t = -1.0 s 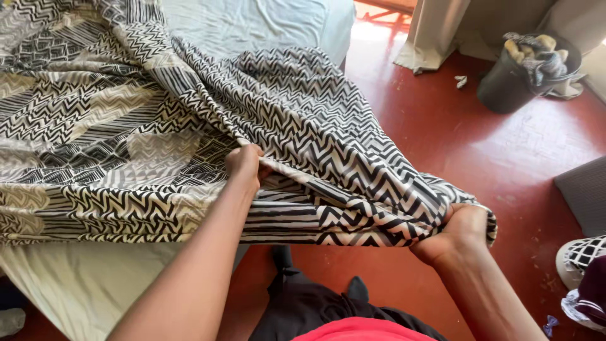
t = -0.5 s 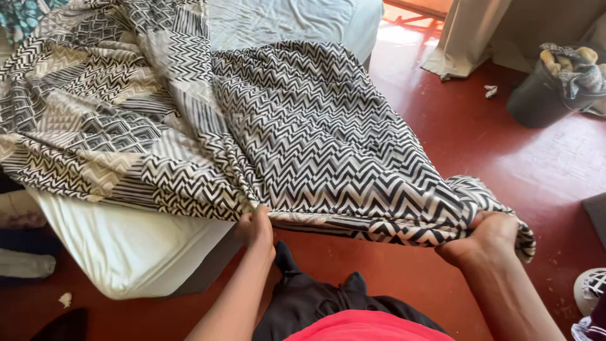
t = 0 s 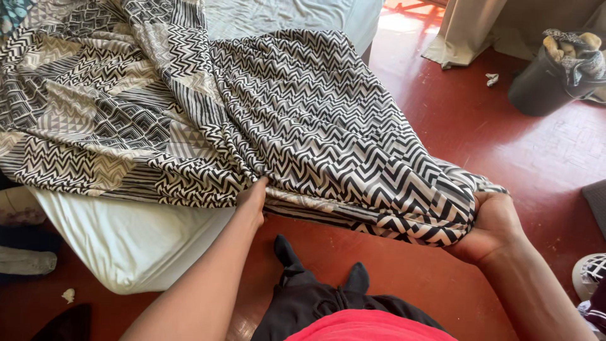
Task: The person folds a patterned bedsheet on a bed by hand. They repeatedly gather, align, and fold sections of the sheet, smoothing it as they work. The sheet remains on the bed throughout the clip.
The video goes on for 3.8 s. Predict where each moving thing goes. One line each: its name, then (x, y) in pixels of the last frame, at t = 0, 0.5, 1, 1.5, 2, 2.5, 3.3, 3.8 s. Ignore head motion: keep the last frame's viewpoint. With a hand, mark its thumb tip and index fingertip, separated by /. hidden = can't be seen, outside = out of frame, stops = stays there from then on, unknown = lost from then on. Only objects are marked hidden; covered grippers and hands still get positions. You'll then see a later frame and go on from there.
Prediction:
black and white patterned bedsheet: (223, 121) (230, 123) (226, 135) (231, 96) outside (239, 98) (240, 124) (227, 126)
left hand: (267, 178)/(260, 189) (231, 202)/(238, 201) (217, 228)/(217, 224) (272, 140)/(258, 142) outside (236, 160)/(226, 160) (253, 227)/(248, 222) (137, 257)/(143, 257)
right hand: (457, 183)/(426, 169) (477, 215)/(478, 213) (425, 194)/(410, 197) (403, 188)/(390, 186) (512, 152)/(500, 138) (388, 231)/(385, 233) (279, 218)/(281, 220) (231, 213)/(234, 216)

